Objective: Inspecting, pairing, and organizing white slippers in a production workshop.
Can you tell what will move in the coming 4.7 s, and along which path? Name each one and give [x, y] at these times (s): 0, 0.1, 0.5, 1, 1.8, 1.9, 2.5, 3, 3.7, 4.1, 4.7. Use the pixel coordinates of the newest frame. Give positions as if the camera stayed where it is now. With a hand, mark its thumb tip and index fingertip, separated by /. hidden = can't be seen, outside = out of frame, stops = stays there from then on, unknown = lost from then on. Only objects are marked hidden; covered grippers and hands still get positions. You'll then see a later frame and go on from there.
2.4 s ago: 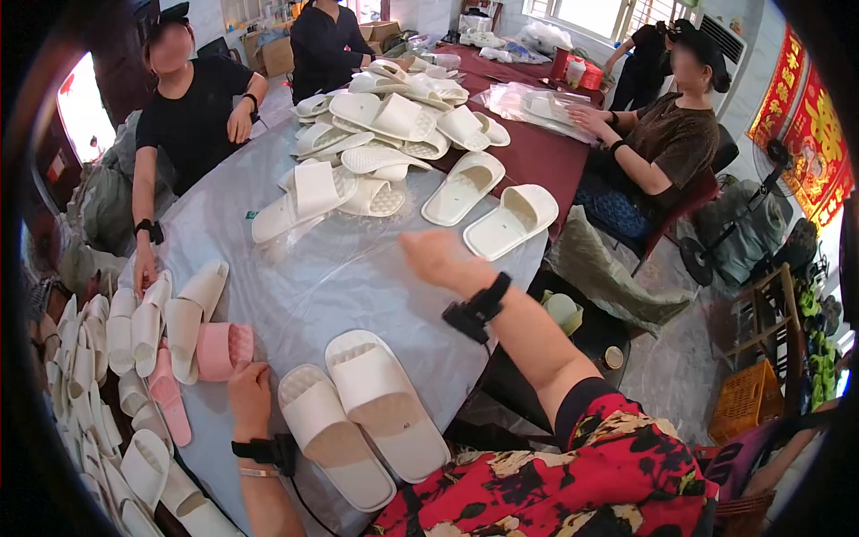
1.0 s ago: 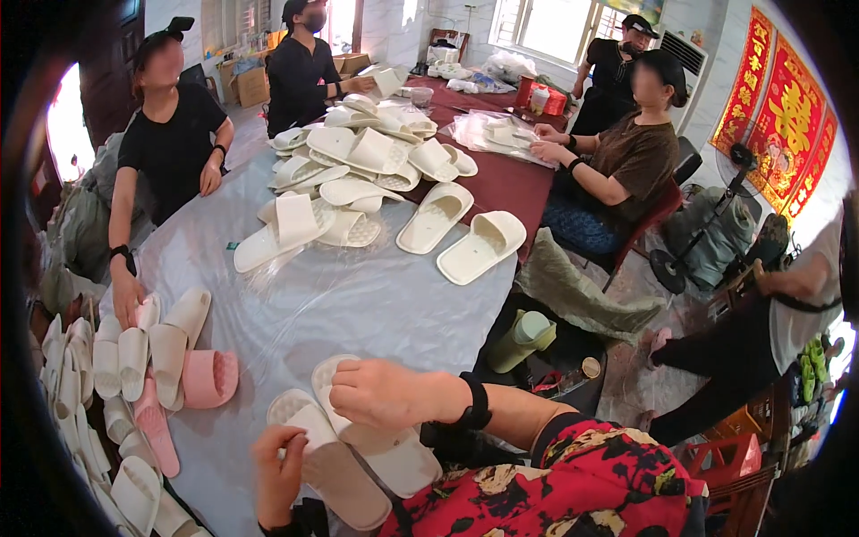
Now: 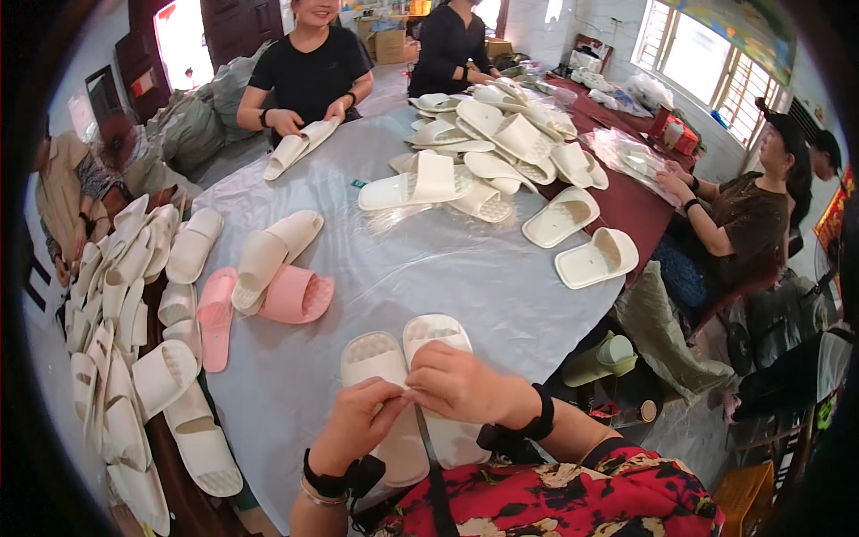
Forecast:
white slipper: [383, 409] [383, 409] [383, 409] [385, 409] [398, 414] [397, 415] [393, 409] [393, 408] [423, 442] stops
white slipper: [446, 389] [446, 389] [446, 389] [446, 389] [446, 389] [446, 389] [446, 389] [446, 389] [452, 385] [459, 387] [462, 378]
thin clear plastic tie: [407, 392] [402, 394] [407, 399] [446, 386] hidden hidden hidden hidden hidden hidden hidden
left hand: [398, 399]/[396, 393] [398, 399]/[397, 392] [397, 401]/[395, 400] [377, 403]/[355, 353] [351, 401]/[330, 372] [333, 395]/[321, 374] [331, 378]/[331, 374] [336, 368]/[334, 374] [417, 308]/[412, 310] [427, 338]/[424, 338] [428, 342]/[423, 338]
right hand: [413, 394]/[422, 385] [410, 403]/[414, 392] [417, 404]/[415, 396] [464, 394]/[472, 392] [419, 421]/[421, 418] [412, 420]/[414, 417] [399, 418]/[395, 410] [407, 417]/[400, 410] [471, 414]/[457, 398] [441, 421]/[440, 395] [446, 424]/[444, 391]

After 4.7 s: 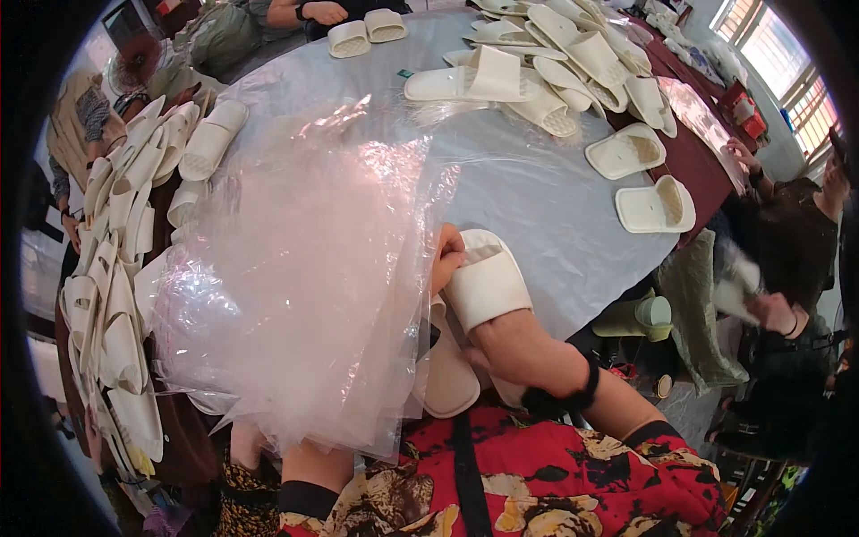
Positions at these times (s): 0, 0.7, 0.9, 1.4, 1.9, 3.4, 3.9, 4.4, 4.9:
white slipper: [493, 306] [413, 405] stops
stack of clear plastic bags: [302, 282] [302, 282] [260, 331] [239, 356] [263, 336] [163, 279] [182, 340] [207, 346] [154, 316]
left hand: [462, 258]/[456, 252] [375, 272]/[377, 263] [352, 287]/[361, 279] [185, 390]/[203, 382] [275, 393]/[300, 382] [430, 246]/[430, 238] [411, 289]/[413, 268] [391, 290]/[393, 274] [397, 272]/[399, 263]
right hand: [466, 356]/[469, 317] [224, 319]/[211, 263] [323, 373]/[293, 315] [371, 382]/[307, 375] [413, 354]/[359, 312] [285, 226]/[269, 225] [272, 299]/[256, 294] [312, 366]/[309, 345] [265, 256]/[258, 249]

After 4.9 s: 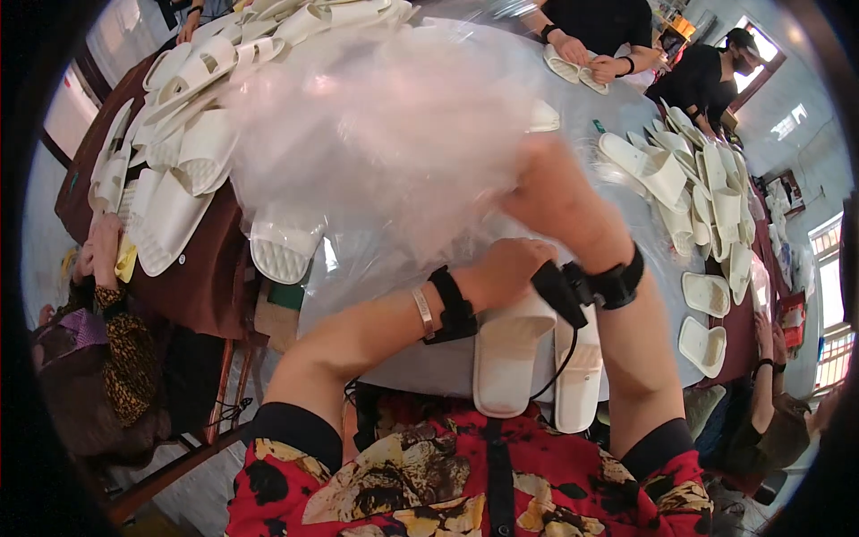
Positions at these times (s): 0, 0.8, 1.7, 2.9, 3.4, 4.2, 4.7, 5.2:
stack of clear plastic bags: [383, 134] [811, 251] [755, 328] [763, 333] [761, 344] [765, 333] [750, 252] [750, 252]
left hand: [546, 270]/[553, 265] [511, 262]/[511, 258] [528, 264]/[525, 258] [498, 258]/[495, 256] [495, 255]/[489, 256] [492, 254]/[488, 252] [517, 265]/[516, 261] [517, 269]/[516, 263]
right hand: [494, 183]/[490, 172] [815, 300]/[819, 303] [690, 239]/[704, 206] [767, 361]/[767, 357] [731, 333]/[734, 329] [729, 310]/[740, 302] [536, 287]/[546, 265] [543, 286]/[548, 276]

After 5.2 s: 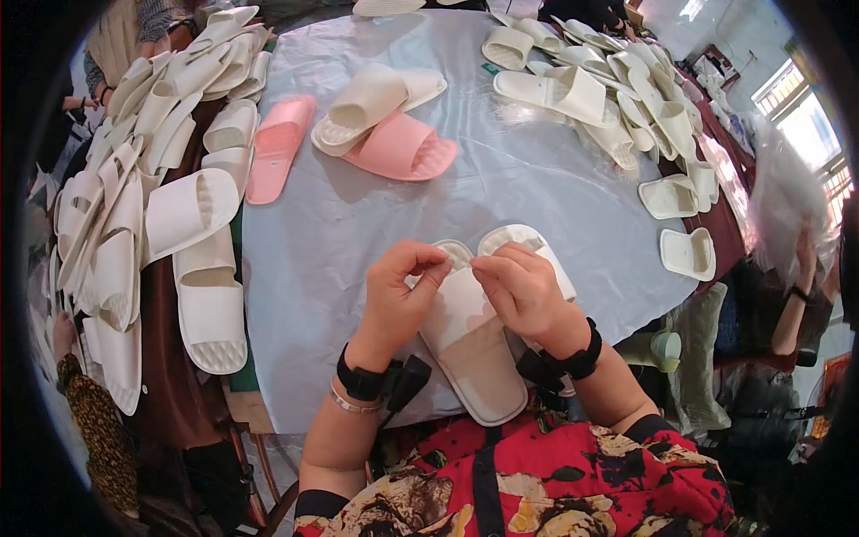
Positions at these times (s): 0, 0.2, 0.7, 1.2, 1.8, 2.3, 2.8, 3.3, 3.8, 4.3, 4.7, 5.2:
white slipper: [470, 338] [470, 338] [470, 338] [470, 338] [470, 338] [470, 338] [470, 338] [470, 338] [470, 338] [478, 339] [542, 266] [675, 168]
white slipper: [540, 275] [540, 275] [540, 275] [540, 275] [540, 275] [540, 275] [540, 275] [540, 275] [540, 275] [549, 270] [596, 288] [704, 186]
left hand: [444, 266]/[441, 259] [451, 273]/[451, 266] [453, 278]/[454, 268] [453, 279]/[455, 270] [460, 285]/[460, 276] [460, 287]/[462, 278] [460, 286]/[462, 277] [458, 282]/[462, 274] [454, 277]/[447, 251] [452, 274]/[446, 253] [423, 262]/[414, 247] [411, 257]/[405, 247]
right hand: [478, 275]/[477, 263] [477, 278]/[477, 266] [472, 285]/[476, 269] [474, 288]/[477, 274] [473, 283]/[480, 277] [471, 285]/[477, 276] [474, 284]/[479, 276] [472, 278]/[478, 272] [478, 284]/[473, 267] [483, 281]/[488, 275] [645, 185]/[644, 174] [682, 184]/[686, 175]

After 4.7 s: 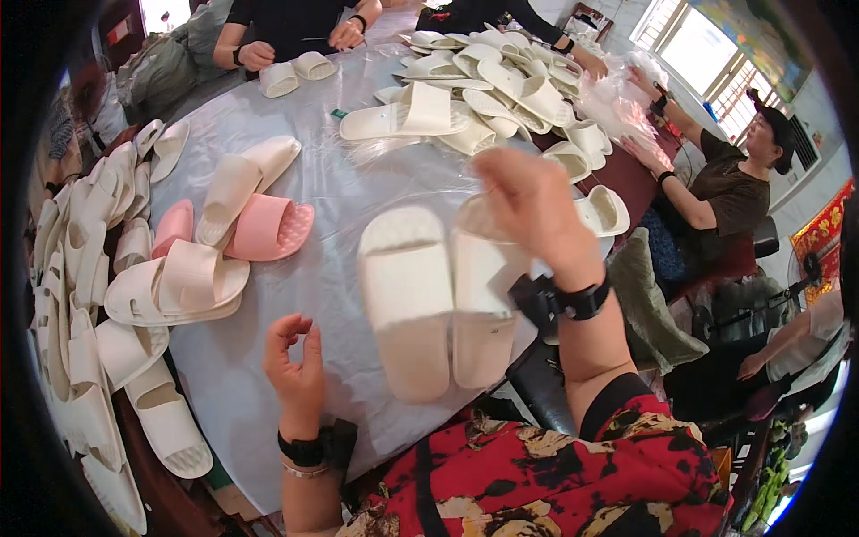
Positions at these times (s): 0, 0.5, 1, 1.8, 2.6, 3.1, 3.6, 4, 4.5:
white slipper: [407, 302] [545, 141] hidden hidden hidden hidden hidden hidden hidden
white slipper: [486, 295] [586, 144] hidden hidden hidden hidden hidden hidden hidden
white slipper: [161, 289] [161, 289] [161, 289] [199, 296] [259, 322] [343, 327] [339, 383] stops
white slipper: [195, 282] [195, 282] [195, 282] [242, 317] [375, 304] [417, 300] [396, 341] stops
left hand: [313, 328]/[301, 317] [304, 327]/[296, 319] [310, 319]/[301, 311] [174, 339]/[192, 307] [211, 322]/[230, 299] [301, 328]/[279, 300] [308, 331]/[297, 318] [301, 325]/[291, 317] [301, 326]/[292, 318]
right hand: [491, 180]/[487, 169] [557, 153]/[560, 142] [357, 238]/[351, 228] [317, 343]/[292, 334] [496, 283]/[475, 271] [435, 276]/[424, 241] [395, 315]/[365, 295] [381, 239]/[381, 225] [366, 205]/[372, 204]

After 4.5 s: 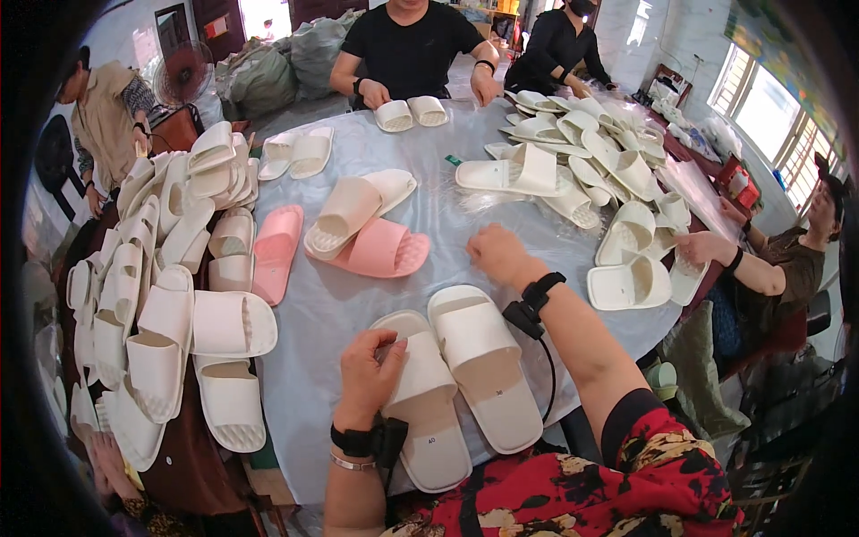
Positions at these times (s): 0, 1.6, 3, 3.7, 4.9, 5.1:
left hand: [401, 344]/[392, 336] [527, 221]/[533, 183] [387, 220]/[388, 198] [467, 318]/[474, 300] [336, 334]/[340, 302] [356, 340]/[355, 302]
right hand: [472, 251]/[476, 251] [505, 289]/[508, 287] [495, 361]/[501, 362] [505, 360]/[510, 360] stops

